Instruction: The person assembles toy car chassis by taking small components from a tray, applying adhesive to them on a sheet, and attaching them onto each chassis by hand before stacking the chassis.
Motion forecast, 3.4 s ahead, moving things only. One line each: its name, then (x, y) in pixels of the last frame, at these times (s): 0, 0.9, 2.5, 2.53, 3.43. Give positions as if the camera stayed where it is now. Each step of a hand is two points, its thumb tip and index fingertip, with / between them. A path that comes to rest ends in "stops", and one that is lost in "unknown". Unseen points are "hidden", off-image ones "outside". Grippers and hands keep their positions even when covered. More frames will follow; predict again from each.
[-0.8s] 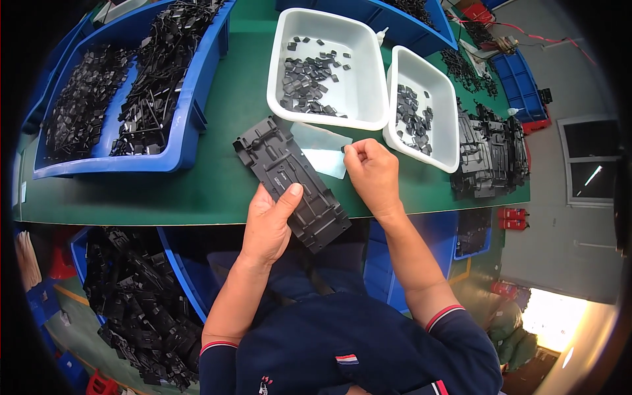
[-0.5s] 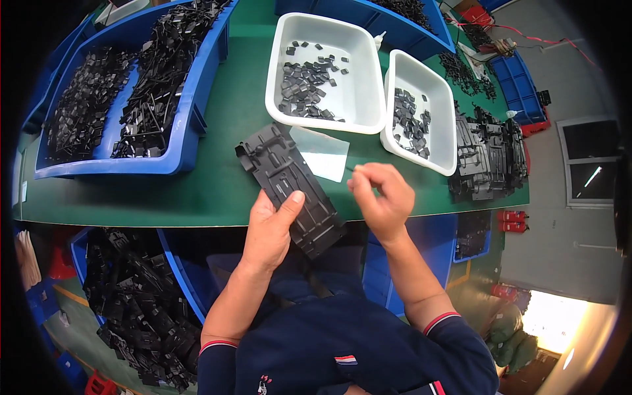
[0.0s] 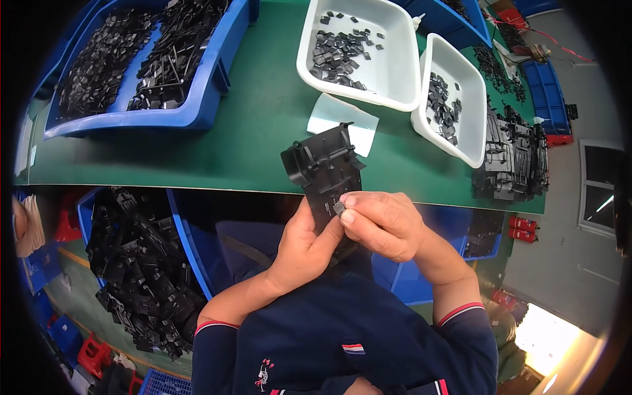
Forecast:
black toy car chassis: (328, 188) (334, 191) (342, 189) (341, 189) (332, 187)
small black square component: (339, 207) (325, 217) (333, 211) (332, 211) hidden
left hand: (348, 222)/(341, 185) (344, 229)/(339, 208) (350, 229)/(343, 203) (350, 229)/(343, 203) (348, 224)/(343, 195)
right hand: (352, 225)/(348, 211) (335, 228)/(334, 223) (345, 215)/(341, 210) (345, 215)/(341, 210) (341, 216)/(346, 201)

